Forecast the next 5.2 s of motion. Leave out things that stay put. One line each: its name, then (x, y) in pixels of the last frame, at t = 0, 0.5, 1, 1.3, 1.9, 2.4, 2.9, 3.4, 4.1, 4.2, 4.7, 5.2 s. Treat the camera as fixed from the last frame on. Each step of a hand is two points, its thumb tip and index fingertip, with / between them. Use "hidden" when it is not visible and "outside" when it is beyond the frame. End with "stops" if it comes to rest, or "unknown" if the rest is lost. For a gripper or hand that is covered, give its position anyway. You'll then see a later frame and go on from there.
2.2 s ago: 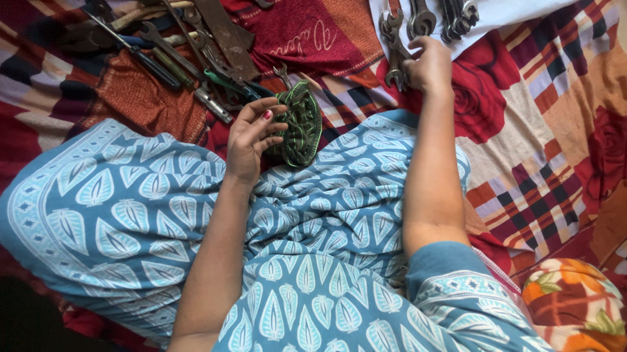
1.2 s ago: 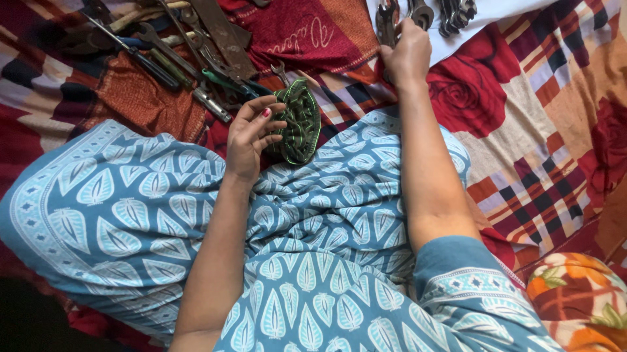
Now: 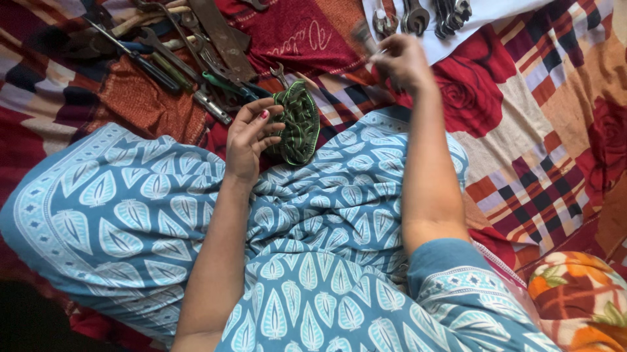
shiny silver open-end wrench: (283, 80) (283, 80) (283, 80) (283, 80) (283, 80) (283, 80) (305, 77) (249, 131) (257, 128) (258, 122) (261, 126) (238, 121)
dark steel open-end wrench: (373, 54) (395, 52) stops
left hand: (262, 114)/(270, 101) (263, 114)/(271, 100) (262, 113)/(269, 101) (262, 113)/(269, 101) (263, 115)/(271, 102) (256, 114)/(263, 104) (257, 111)/(257, 96) (251, 114)/(259, 101) (247, 109)/(264, 99) (244, 107)/(264, 97) (254, 114)/(266, 101) (228, 113)/(234, 95)
right hand: (376, 58)/(382, 47) (398, 58)/(408, 53) (397, 58)/(405, 49) (397, 57)/(405, 48) (398, 49)/(403, 35) (283, 80)/(293, 71) (300, 75)/(297, 70) (414, 44)/(417, 44) (423, 42)/(426, 36) (415, 41)/(418, 34) (407, 37)/(408, 30) (309, 100)/(318, 107)

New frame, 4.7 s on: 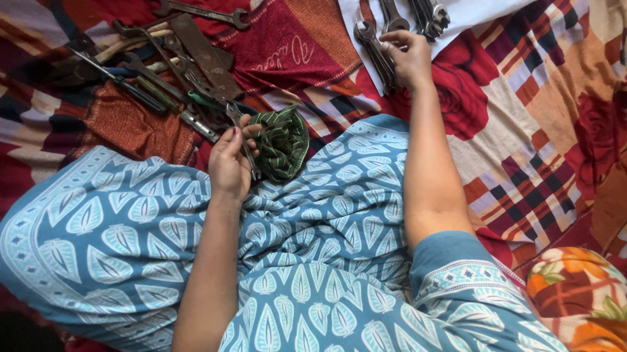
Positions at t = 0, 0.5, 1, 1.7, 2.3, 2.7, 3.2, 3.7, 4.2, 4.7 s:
green striped cloth: (280, 145) (280, 145) (279, 134) (281, 129) (284, 130) (290, 124) (285, 127) (283, 125) (278, 129) (269, 143)
shiny silver open-end wrench: (244, 142) (220, 138) (233, 129) (258, 137) (264, 137) (276, 143) (269, 142) (264, 136) (262, 146) (250, 143)
left hand: (236, 131)/(247, 117) (209, 132)/(215, 114) (225, 140)/(226, 115) (249, 142)/(253, 133) (252, 147)/(257, 138) (261, 151)/(267, 143) (254, 150)/(260, 142) (248, 146)/(253, 136) (262, 150)/(262, 138) (215, 130)/(228, 127)
right hand: (383, 44)/(383, 37) (288, 113)/(299, 119) (308, 129)/(291, 112) (273, 131)/(269, 120) (290, 125)/(280, 119) (296, 118)/(286, 120) (292, 128)/(283, 124) (292, 111)/(285, 110) (277, 128)/(271, 124) (259, 162)/(251, 159)

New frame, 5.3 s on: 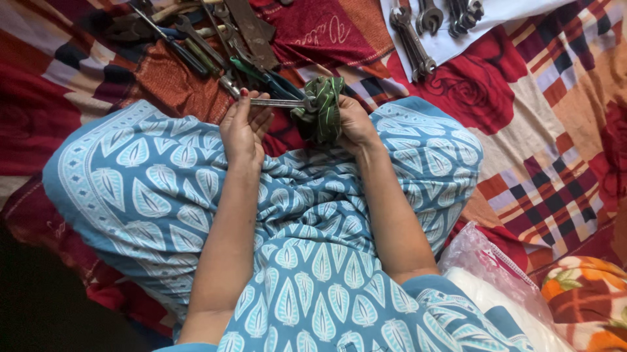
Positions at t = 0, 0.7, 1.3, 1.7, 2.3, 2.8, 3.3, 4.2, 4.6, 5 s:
green striped cloth: (320, 109) (316, 98) (323, 92) (322, 86) (347, 93) (346, 89) (313, 96) (316, 93) stops
shiny silver open-end wrench: (276, 103) (268, 96) (269, 88) (300, 100) (311, 92) (289, 86) (292, 92) (311, 86) (316, 92) (315, 92)
left hand: (242, 93)/(253, 93) (235, 86)/(247, 88) (235, 88)/(243, 84) (289, 107)/(294, 105) (287, 107)/(290, 98) (269, 97)/(264, 89) (267, 99)/(267, 103) (283, 105)/(282, 96) (288, 109)/(288, 102) (289, 109)/(289, 102)
right hand: (322, 107)/(317, 101) (319, 103)/(318, 104) (331, 95)/(323, 81) (321, 92)/(315, 87) (366, 70)/(358, 68) (366, 69)/(365, 61) (314, 93)/(307, 90) (326, 90)/(323, 77) (311, 107)/(307, 101) (304, 111)/(299, 105)

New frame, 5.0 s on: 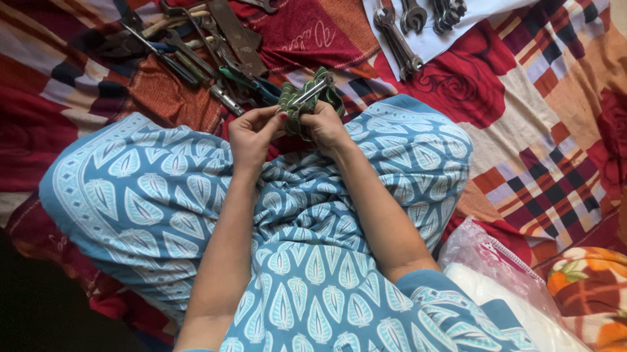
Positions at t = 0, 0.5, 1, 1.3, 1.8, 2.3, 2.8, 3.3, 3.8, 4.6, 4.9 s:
green striped cloth: (309, 100) (313, 98) (314, 95) (309, 96) (338, 92) (310, 87) (294, 113) (312, 90) (314, 95) (302, 100) (300, 108)
shiny silver open-end wrench: (305, 97) (299, 102) (296, 92) (282, 99) (270, 87) (275, 78) (272, 76) (284, 92) (290, 91) (289, 95) (301, 135)
left hand: (280, 115)/(279, 108) (281, 115)/(281, 109) (268, 109)/(269, 105) (256, 105)/(257, 102) (242, 100)/(243, 97) (248, 101)/(248, 96) (247, 103)/(246, 99) (262, 104)/(264, 100) (263, 104)/(264, 101) (266, 113)/(268, 110) (268, 107)/(270, 109)
right hand: (295, 116)/(291, 110) (335, 82)/(329, 77) (331, 77)/(328, 69) (314, 90)/(317, 86) (362, 75)/(348, 71) (313, 93)/(306, 85) (275, 125)/(277, 129) (311, 91)/(312, 95) (325, 83)/(321, 76) (312, 90)/(304, 85) (297, 107)/(293, 110)

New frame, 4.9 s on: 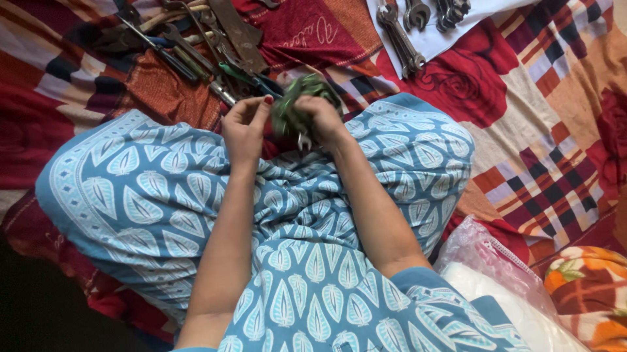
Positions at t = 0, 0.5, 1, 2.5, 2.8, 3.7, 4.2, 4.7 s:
green striped cloth: (302, 105) (292, 120) (314, 108) (314, 108) (314, 108) (314, 108) (314, 108) (318, 117)
shiny silver open-end wrench: (303, 132) (251, 108) (281, 101) (417, 36) (417, 36) hidden hidden hidden
rusty open-end wrench: hidden hidden hidden outside outside outside (282, 92) (275, 93)
left hand: (270, 103)/(272, 105) (223, 93)/(234, 90) (248, 86)/(263, 86) (300, 99)/(302, 90) (299, 100)/(302, 91) (284, 97)/(286, 91) (272, 91)/(280, 76) (256, 92)/(277, 83)
right hand: (299, 104)/(295, 106) (289, 125)/(283, 130) (292, 113)/(290, 93) (429, 33)/(432, 23) (418, 41)/(427, 26) (274, 17)/outside (316, 90)/(307, 97) (329, 93)/(336, 96)

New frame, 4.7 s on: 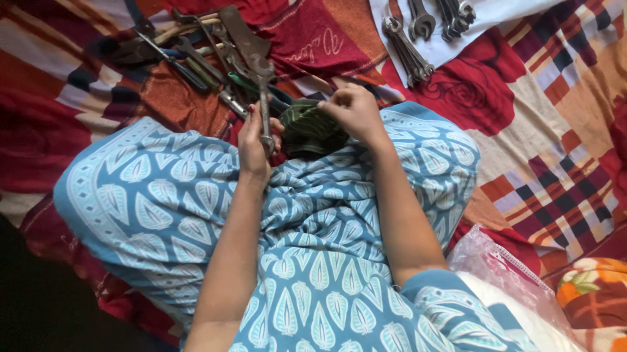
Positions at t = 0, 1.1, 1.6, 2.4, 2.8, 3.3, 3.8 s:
green striped cloth: (311, 128) (311, 113) (304, 106) (317, 92) (317, 103) (313, 104) (316, 98)
rusty open-end wrench: (265, 108) (271, 103) (265, 102) (292, 117) (293, 123) (284, 118) (296, 114)
left hand: (250, 108)/(270, 98) (227, 113)/(269, 103) (223, 112)/(263, 101) (251, 116)/(286, 117) (237, 113)/(278, 124) (243, 112)/(265, 118) (268, 115)/(284, 139)
right hand: (322, 104)/(329, 106) (308, 114)/(320, 119) (297, 143)/(283, 133) (322, 110)/(313, 97) (313, 117)/(312, 103) (305, 115)/(309, 106) (313, 93)/(311, 83)

